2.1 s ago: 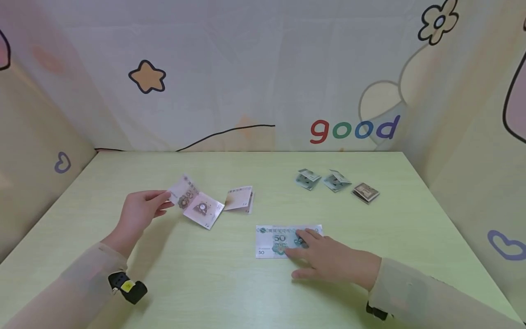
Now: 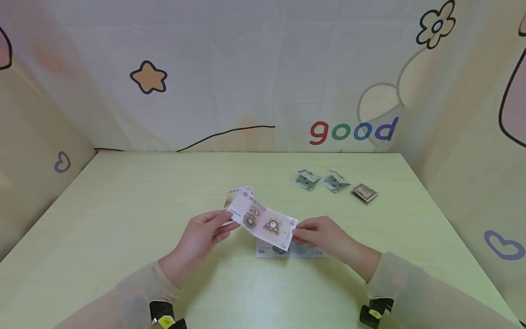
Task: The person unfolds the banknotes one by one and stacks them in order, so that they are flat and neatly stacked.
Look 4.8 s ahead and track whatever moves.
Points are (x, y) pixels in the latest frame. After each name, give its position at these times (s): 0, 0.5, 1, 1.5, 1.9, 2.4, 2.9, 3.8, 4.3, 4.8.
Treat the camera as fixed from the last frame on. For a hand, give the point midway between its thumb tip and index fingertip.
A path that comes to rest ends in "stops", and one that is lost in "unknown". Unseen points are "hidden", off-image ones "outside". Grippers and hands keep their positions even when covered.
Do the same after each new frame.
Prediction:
pink 20 banknote: (263, 221) (269, 227) (279, 225) (289, 231) (293, 237) (294, 238) (293, 240) stops
left hand: (237, 210) (245, 218) (251, 223) (260, 230) (264, 234) (268, 239) (269, 240) (265, 230) (249, 201) (248, 198)
right hand: (292, 228) (300, 225) (309, 220) (318, 223) (321, 231) (318, 235) (316, 241) (302, 246) stops

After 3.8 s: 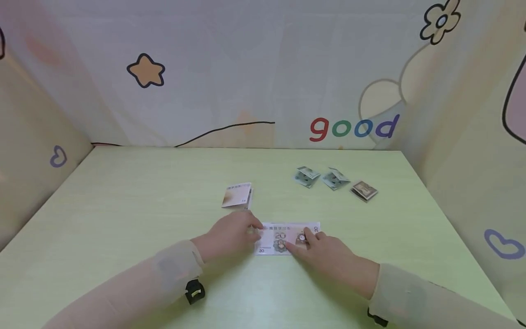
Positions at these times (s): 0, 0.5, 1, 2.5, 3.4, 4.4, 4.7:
pink 20 banknote: (238, 196) (240, 196) (244, 197) (252, 204) (270, 215) (282, 219) (287, 226)
left hand: (263, 227) (247, 198) (247, 195) (233, 206) (249, 215) (255, 219) (258, 220)
right hand: (300, 243) (301, 243) (301, 244) (296, 242) (301, 213) (313, 215) (317, 219)

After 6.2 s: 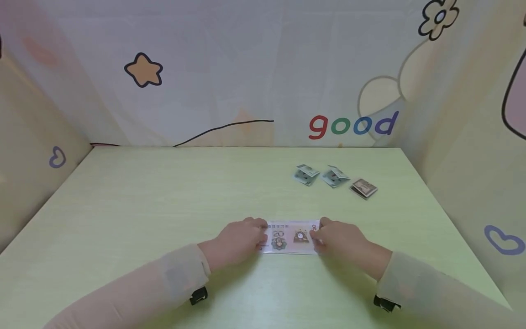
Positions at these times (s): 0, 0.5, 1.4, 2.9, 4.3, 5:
pink 20 banknote: (290, 237) (288, 236) (279, 238) stops
green 2 banknote: (307, 175) (307, 175) (307, 175) (305, 182) (296, 218) (291, 231)
left hand: (265, 238) (278, 252) (289, 258) (287, 258) (278, 197) (277, 204)
right hand: (315, 238) (316, 238) (313, 199) (316, 166) (302, 187) (289, 211)

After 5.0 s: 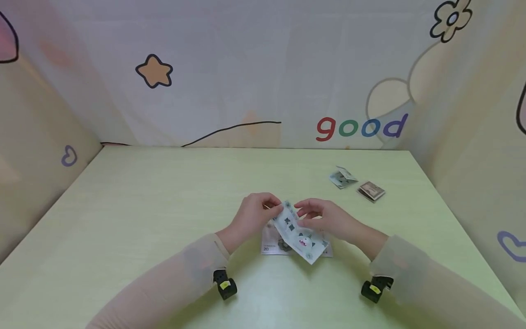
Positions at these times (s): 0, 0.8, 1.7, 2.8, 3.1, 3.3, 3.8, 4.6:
green 2 banknote: (298, 233) (295, 227) (299, 243) (301, 244) (300, 245) (300, 246) (295, 244) (295, 244)
left hand: (284, 205) (270, 216) (274, 230) (271, 234) (280, 246) (283, 252) (294, 256) (294, 258)
right hand: (296, 212) (315, 215) (313, 228) (317, 236) (316, 243) (313, 245) (316, 245) (344, 195)

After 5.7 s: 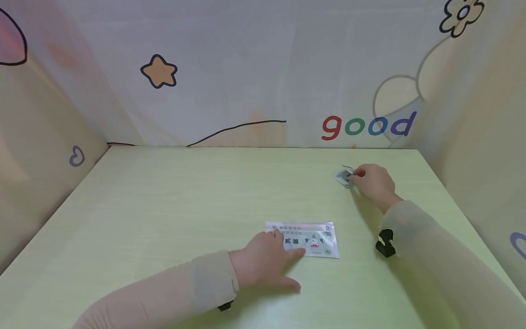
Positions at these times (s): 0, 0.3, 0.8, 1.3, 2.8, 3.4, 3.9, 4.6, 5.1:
green 2 banknote: (345, 176) (344, 180) (343, 181) (341, 189) (312, 239) (303, 226) (303, 234) (302, 243) (302, 243)
left hand: (303, 262) (303, 263) (303, 263) (303, 259) (297, 211) (279, 210) (275, 230) (274, 238) (276, 232)
right hand: (349, 177) (355, 168) (358, 166) (356, 171) (303, 209) (322, 218) (322, 220) (321, 230) (320, 231)

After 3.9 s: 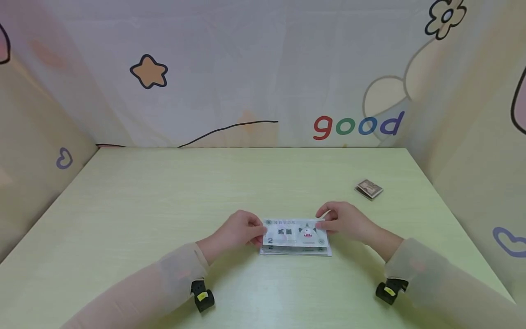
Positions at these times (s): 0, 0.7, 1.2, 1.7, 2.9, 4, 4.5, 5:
left hand: (268, 229) (266, 238) (269, 231) (283, 247) (293, 267) stops
right hand: (314, 218) (313, 228) (312, 230) (312, 230) (322, 243) (364, 183) (364, 185) (364, 188)

